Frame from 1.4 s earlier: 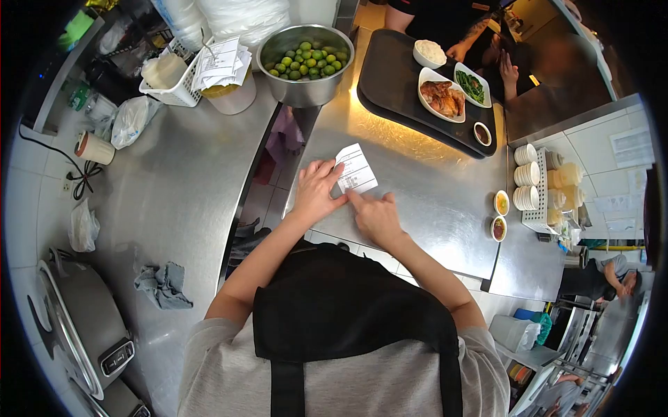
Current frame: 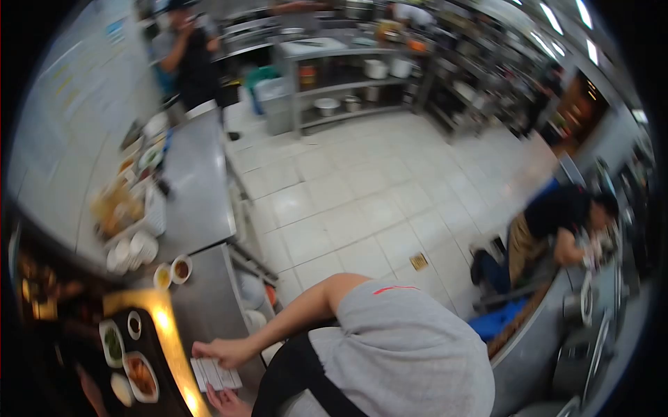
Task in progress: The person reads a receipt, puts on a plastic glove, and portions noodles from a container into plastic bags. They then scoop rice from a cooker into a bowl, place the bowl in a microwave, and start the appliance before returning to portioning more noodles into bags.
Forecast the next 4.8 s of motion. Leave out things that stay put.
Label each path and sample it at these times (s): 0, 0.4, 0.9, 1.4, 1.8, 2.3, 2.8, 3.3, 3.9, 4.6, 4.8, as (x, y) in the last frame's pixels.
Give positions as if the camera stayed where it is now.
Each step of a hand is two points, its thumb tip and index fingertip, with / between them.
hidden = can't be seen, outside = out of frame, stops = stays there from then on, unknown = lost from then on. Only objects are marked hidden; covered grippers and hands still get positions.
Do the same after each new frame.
white paper receipt: (216, 374) (166, 405) hidden hidden hidden hidden hidden hidden hidden hidden hidden
left hand: (219, 385)/(204, 381) outside outside outside outside outside (289, 217)/(278, 209) (363, 122)/(376, 128) (440, 98)/(439, 101) (476, 86)/(477, 87) (485, 82)/(487, 84)
right hand: (221, 362)/(197, 353) (170, 370)/(167, 378) unknown

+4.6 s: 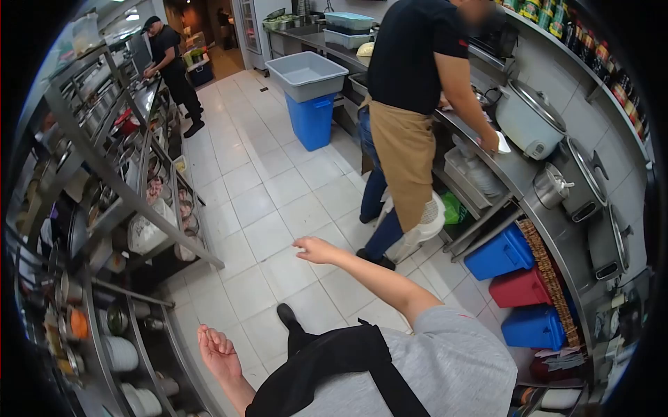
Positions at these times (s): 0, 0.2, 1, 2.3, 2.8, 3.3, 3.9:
left hand: (202, 330)/(205, 325) (160, 260)/(163, 254) (215, 93)/(218, 96) (375, 53)/(378, 54) (395, 49)/(397, 50) (388, 51)/(389, 52) (418, 63)/(422, 58)
right hand: (297, 253)/(295, 243) (302, 234)/(304, 226) (274, 117)/(276, 114) (424, 86)/(424, 88) (443, 80)/(444, 81) (473, 112)/(474, 113) (429, 69)/(428, 69)

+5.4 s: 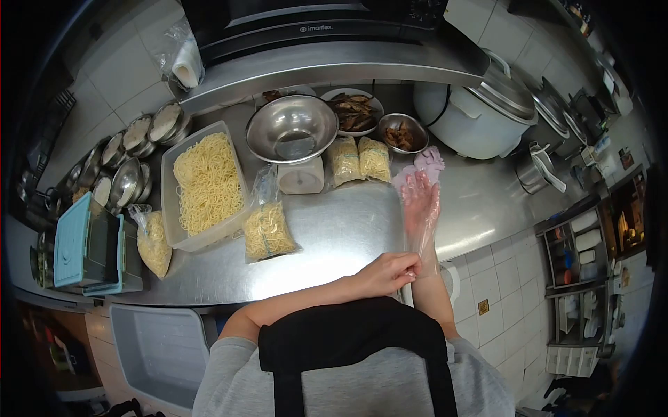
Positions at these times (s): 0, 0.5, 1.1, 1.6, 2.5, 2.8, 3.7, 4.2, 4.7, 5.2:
clear bag of yellow noodles: (267, 229) (267, 229) (267, 229) (285, 243) (342, 231) (342, 234) (337, 239) (343, 240) (332, 243) (338, 223)
left hand: (413, 275)/(416, 269) (229, 235)/(220, 222) (209, 215)/(196, 198) (277, 210)/(277, 209) (342, 224)/(342, 212) (337, 218)/(337, 216) (346, 219)/(346, 219) (343, 228)/(341, 228) (336, 224)/(334, 223) (336, 206)/(334, 208)
right hand: (441, 184)/(423, 170) (460, 193)/(454, 192) (387, 169)/(386, 162) (302, 264)/(307, 204) (357, 210)/(353, 196) (354, 214)/(351, 201) (353, 218)/(358, 217) (362, 212)/(368, 218) (344, 229)/(350, 226) (356, 210)/(363, 206)

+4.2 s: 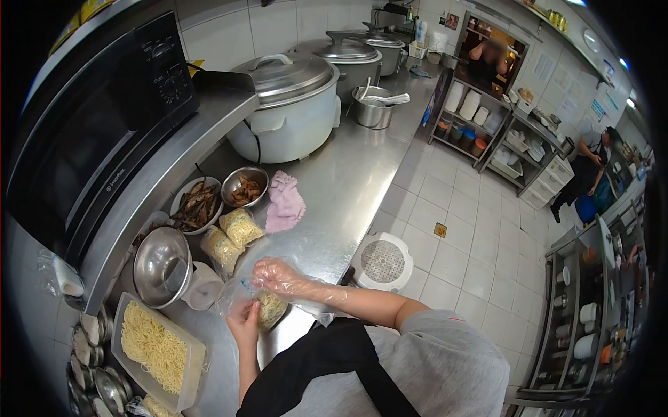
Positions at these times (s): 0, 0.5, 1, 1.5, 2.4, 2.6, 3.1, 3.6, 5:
clear bag of yellow noodles: (269, 306) (267, 314) (255, 298) (272, 302) (272, 297) (263, 301) (264, 296) (270, 276) (252, 266)
left hand: (257, 302)/(256, 302) (251, 302)/(250, 302) (237, 292)/(238, 294) (266, 309)/(269, 310) (269, 305)/(255, 287) (265, 307)/(256, 293) (264, 296)/(252, 291) (267, 288)/(252, 283) (291, 208)/(290, 204)
right hand: (254, 282)/(263, 281) (258, 302)/(261, 295) (251, 282)/(253, 275) (270, 291)/(275, 293) (259, 277)/(267, 276) (263, 240)/(267, 238) (269, 281)/(258, 276) (273, 272)/(280, 258) (383, 208)/(383, 206)

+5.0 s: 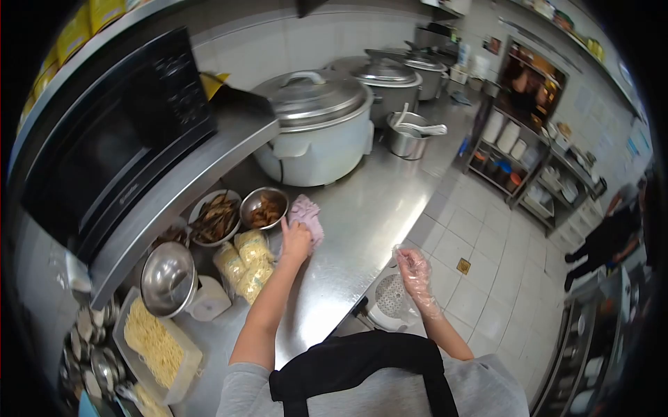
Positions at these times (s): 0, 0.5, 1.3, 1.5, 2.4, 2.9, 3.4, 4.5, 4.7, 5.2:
empty clear plastic bag: hidden hidden hidden hidden hidden hidden (41, 326) (246, 341) (235, 360) (198, 399)
pink cloth: (306, 218) (301, 230) stops
left hand: (307, 237)/(307, 233) (324, 289)/(322, 268) (62, 294)/(54, 282) (67, 279)/(65, 270) (56, 281)/(55, 277) (29, 292)/(28, 286) unknown
right hand: (399, 255)/(400, 252) (349, 273)/(350, 265) (266, 315)/(261, 307) (243, 313)/(234, 307) (99, 327)/(88, 318) (83, 292)/(70, 278) (84, 299)/(76, 284) (241, 333)/(247, 331) (236, 348)/(240, 343) (197, 373)/(201, 361)

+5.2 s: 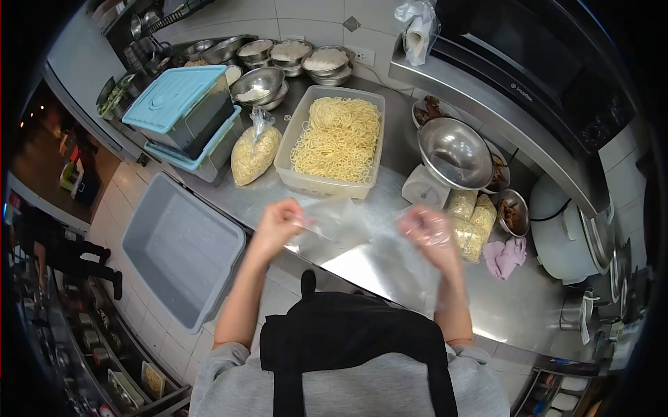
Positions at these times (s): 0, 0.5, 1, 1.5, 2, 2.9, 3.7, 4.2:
empty clear plastic bag: (350, 227) (317, 218) (291, 221) (207, 180) (206, 176) (215, 181) (220, 180) (223, 185)
handful of yellow noodles: hidden hidden hidden (323, 113) (327, 106) (319, 121) (319, 92) (320, 152)
left hand: (307, 217)/(299, 218) (292, 196)/(297, 218) (264, 201)/(272, 195) (175, 210)/(183, 185) (177, 206)/(185, 182) (186, 203)/(194, 182) (195, 194)/(204, 175) (195, 202)/(203, 183)
right hand: (397, 224)/(404, 221) (313, 195)/(319, 208) (298, 202)/(302, 198) (327, 118)/(337, 105) (338, 84)/(342, 75) (313, 141)/(328, 131) (324, 63)/(335, 55) (306, 160)/(314, 152)

